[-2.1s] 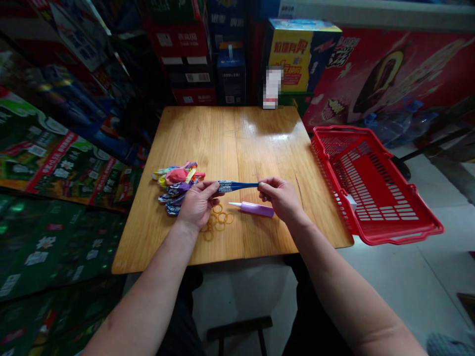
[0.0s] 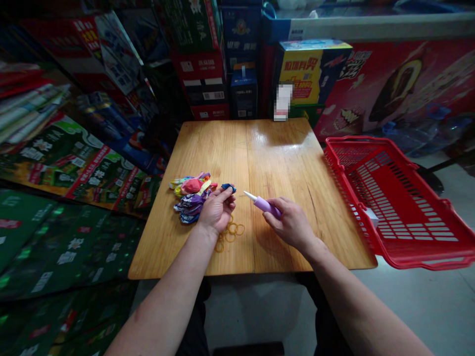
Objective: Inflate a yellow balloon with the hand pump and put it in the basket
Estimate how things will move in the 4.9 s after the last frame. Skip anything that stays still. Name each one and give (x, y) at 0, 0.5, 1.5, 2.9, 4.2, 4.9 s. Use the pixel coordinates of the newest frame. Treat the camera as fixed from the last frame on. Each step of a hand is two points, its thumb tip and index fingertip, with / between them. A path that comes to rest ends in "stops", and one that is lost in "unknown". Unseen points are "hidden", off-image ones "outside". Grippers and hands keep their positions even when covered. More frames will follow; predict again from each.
purple hand pump: (263, 205) (262, 206) (259, 205) (253, 206) (255, 211) (256, 207)
left hand: (234, 190)/(231, 188) (243, 193)/(240, 191) (241, 194)/(239, 194) (238, 202)/(236, 196) (241, 213)/(238, 203) (239, 207)/(241, 196)
right hand: (268, 212)/(266, 209) (266, 214)/(265, 208) (266, 214)/(264, 209) (262, 210)/(258, 216) (260, 217)/(256, 210) (259, 216)/(258, 207)

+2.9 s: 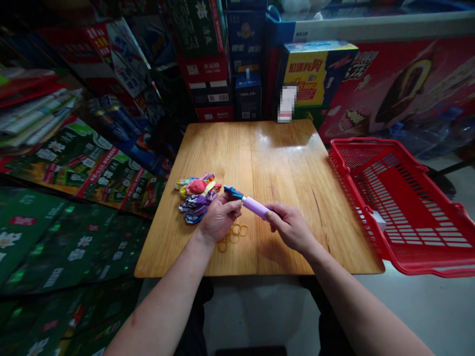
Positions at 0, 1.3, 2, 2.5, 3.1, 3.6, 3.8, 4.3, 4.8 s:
blue patterned balloon: (232, 192) (230, 196) (229, 196) (220, 189) (215, 189) (207, 188) (208, 186) (202, 187) (213, 195)
purple hand pump: (257, 208) (258, 212) (259, 208) (249, 199) (246, 193) (240, 191) (239, 193) (236, 190) (246, 197)
left hand: (242, 203)/(240, 198) (244, 214)/(241, 204) (243, 208)/(245, 197) (230, 192)/(232, 186) (226, 192)/(227, 184) (220, 188)/(220, 183) (225, 192)/(222, 184) (215, 186)/(217, 181) (225, 195)/(226, 187)
right hand: (266, 212)/(262, 217) (264, 219)/(260, 212) (263, 217)/(262, 208) (273, 201)/(274, 206) (292, 192)/(291, 193) (292, 195)/(291, 194) (287, 199)/(286, 198) (293, 195)/(295, 193) (290, 199)/(291, 196)

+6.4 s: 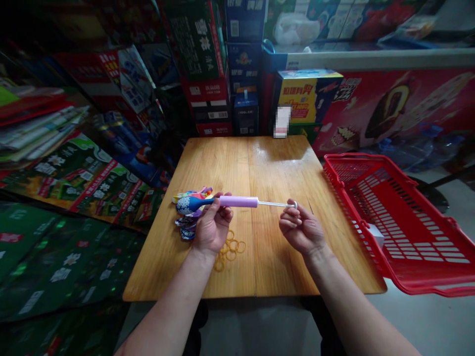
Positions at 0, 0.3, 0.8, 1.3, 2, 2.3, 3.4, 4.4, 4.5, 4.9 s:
blue patterned balloon: (190, 204) (202, 208) (189, 205) hidden hidden hidden hidden hidden hidden hidden
purple hand pump: (239, 202) (252, 209) (237, 202) (250, 210) (257, 212) (263, 205) (263, 209) (265, 199) (264, 201) (250, 226)
yellow balloon: (207, 200) (207, 200) (207, 200) (207, 200) (207, 200) (204, 200) (186, 198) (232, 212) (236, 204) (224, 204)
left hand: (221, 201)/(222, 195) (233, 208)/(235, 200) (219, 200)/(221, 195) (227, 206)/(231, 201) (238, 211)/(240, 206) (208, 199)/(207, 196) (188, 190)/(190, 190) (237, 216)/(240, 205) (234, 210)/(239, 204) (224, 202)/(225, 197)
right hand: (291, 205)/(291, 203) (277, 211)/(274, 209) (290, 205)/(289, 203) (278, 211)/(277, 207) (280, 213)/(283, 209) (287, 210)/(292, 205) (289, 208)/(292, 207) (274, 226)/(272, 214) (269, 229)/(269, 222) (258, 233)/(262, 245)

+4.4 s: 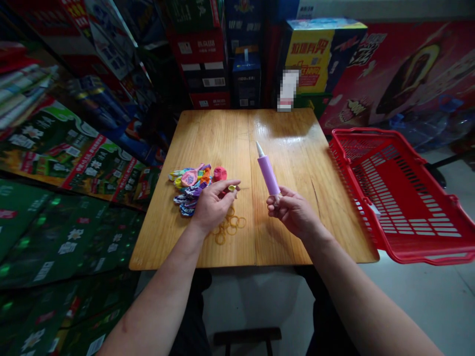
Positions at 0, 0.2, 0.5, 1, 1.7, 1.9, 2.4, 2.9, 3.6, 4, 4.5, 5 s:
purple hand pump: (268, 175) (267, 177) (251, 202) (248, 204) (246, 206) (247, 210) (252, 212) (255, 214) (258, 211) (259, 211) (256, 210) (257, 207)
yellow balloon: (232, 188) (236, 180) (224, 180) (225, 180) (227, 178) (230, 187) (231, 187) (235, 189) (239, 188) (236, 188) (232, 186) (229, 187)
left hand: (237, 192)/(241, 181) (235, 185)/(240, 179) (223, 178)/(224, 173) (225, 178)/(225, 173) (232, 180)/(228, 173) (234, 185)/(231, 185) (232, 187)/(233, 192) (239, 192)/(242, 193) (243, 194)/(245, 193) (241, 200)/(243, 195) (239, 200)/(240, 192) (239, 198)/(240, 191)
right hand: (277, 202)/(274, 191) (272, 205)/(272, 198) (260, 208)/(263, 221) (257, 210)/(260, 224) (250, 221)/(254, 226) (252, 219)/(255, 231) (257, 221)/(263, 232) (262, 224)/(265, 235) (267, 219)/(265, 231) (269, 218)/(272, 228) (268, 217)/(271, 226) (266, 214)/(271, 222)

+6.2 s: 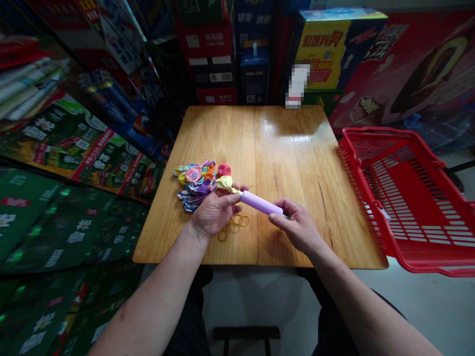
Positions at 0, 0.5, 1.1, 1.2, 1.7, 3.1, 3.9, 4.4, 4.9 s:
purple hand pump: (260, 204) (263, 203) (262, 200) (262, 198) (254, 191) (255, 188) (257, 189) (242, 180) (252, 185)
yellow balloon: (226, 183) (230, 187) (231, 185) (232, 184) (221, 178) (202, 180) (207, 174) (188, 177) (200, 172)
left hand: (238, 197)/(238, 188) (241, 200)/(243, 190) (242, 199)/(246, 187) (241, 195)/(246, 185) (231, 185)/(234, 176) (233, 187)/(233, 176) (234, 188)/(233, 177) (222, 182)/(222, 172) (225, 181)/(228, 172)
right hand: (270, 215)/(273, 214) (272, 214)/(274, 211) (271, 212)/(271, 207) (271, 209)/(270, 205) (284, 195)/(276, 195) (284, 194)/(283, 191) (290, 191)/(288, 190) (296, 189)/(293, 187) (289, 192)/(289, 188)

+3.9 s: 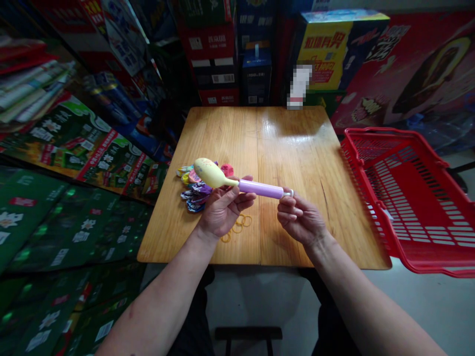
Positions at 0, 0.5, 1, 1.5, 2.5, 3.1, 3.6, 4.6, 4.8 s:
purple hand pump: (260, 189) (246, 180) (255, 185) (260, 188) (263, 194) outside hidden outside outside
yellow balloon: (212, 174) (193, 177) (205, 172) (214, 175) (219, 181) outside hidden hidden hidden
left hand: (238, 187)/(238, 177) (226, 182)/(227, 171) (230, 181)/(232, 172) (238, 185)/(242, 176) (240, 190)/(244, 180) outside unknown
right hand: (294, 191)/(291, 190) (299, 189)/(296, 186) (293, 192)/(292, 187) (290, 195)/(289, 189) (296, 197)/(296, 193) outside unknown

